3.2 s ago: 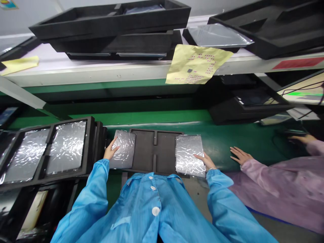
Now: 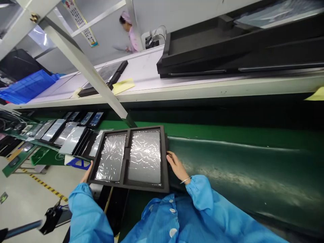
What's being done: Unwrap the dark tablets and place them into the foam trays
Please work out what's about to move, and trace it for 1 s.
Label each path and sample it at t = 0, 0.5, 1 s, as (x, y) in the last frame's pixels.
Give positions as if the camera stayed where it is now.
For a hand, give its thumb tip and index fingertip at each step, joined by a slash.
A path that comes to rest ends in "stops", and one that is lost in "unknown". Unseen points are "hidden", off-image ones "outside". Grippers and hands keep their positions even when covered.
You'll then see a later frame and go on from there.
left hand: (94, 158)/(101, 167) (95, 155)/(99, 161) (92, 153)/(95, 155)
right hand: (167, 156)/(166, 153) (169, 158)/(164, 154) (178, 158)/(177, 152)

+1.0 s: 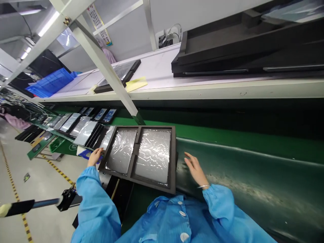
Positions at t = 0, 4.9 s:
right hand: (186, 159)/(185, 154) (247, 176)/(254, 170)

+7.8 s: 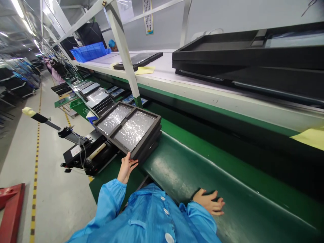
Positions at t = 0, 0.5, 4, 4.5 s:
black foam tray: hidden hidden (196, 145) (195, 187)
dark tablet with glossy screen: hidden hidden (189, 132) (182, 166)
dark tablet with glossy screen: hidden hidden (206, 158) (217, 207)
left hand: (129, 152)/(129, 157) (125, 152)/(128, 156) (205, 179)/(205, 178) (194, 183)/(194, 166)
right hand: (205, 191)/(217, 191) (206, 190)/(217, 190) (214, 177)/(217, 179) (237, 227)/(246, 230)

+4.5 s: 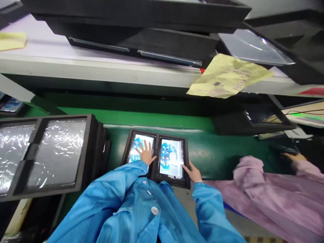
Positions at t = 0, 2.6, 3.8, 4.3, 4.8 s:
dark tablet with glossy screen: (141, 148) (160, 150) (183, 180) (180, 200) (177, 200)
dark tablet with glossy screen: (171, 158) (197, 185) (186, 190) (183, 215) (180, 216)
left hand: (154, 154)/(149, 142) (158, 189)/(162, 172) (165, 191)/(159, 183) (153, 188)/(155, 181) (151, 187)/(155, 181)
right hand: (182, 161)/(186, 157) (202, 185)/(201, 177) unknown

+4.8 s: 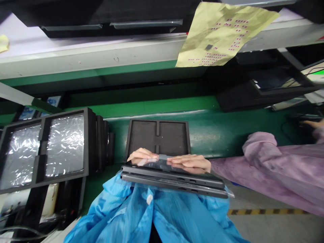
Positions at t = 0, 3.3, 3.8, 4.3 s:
dark tablet with glossy screen: (172, 172) hidden (135, 192) (134, 191)
dark tablet with glossy screen: (175, 186) hidden (132, 213) (132, 212)

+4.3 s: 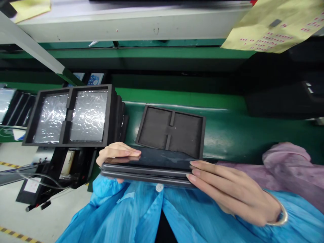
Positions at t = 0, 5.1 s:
dark tablet with glossy screen: (159, 163) (182, 132)
dark tablet with glossy screen: (157, 180) (242, 119)
left hand: (111, 190)/(129, 154) (159, 140)/(157, 129)
right hand: (218, 192)/(190, 180) (223, 174)/(230, 135)

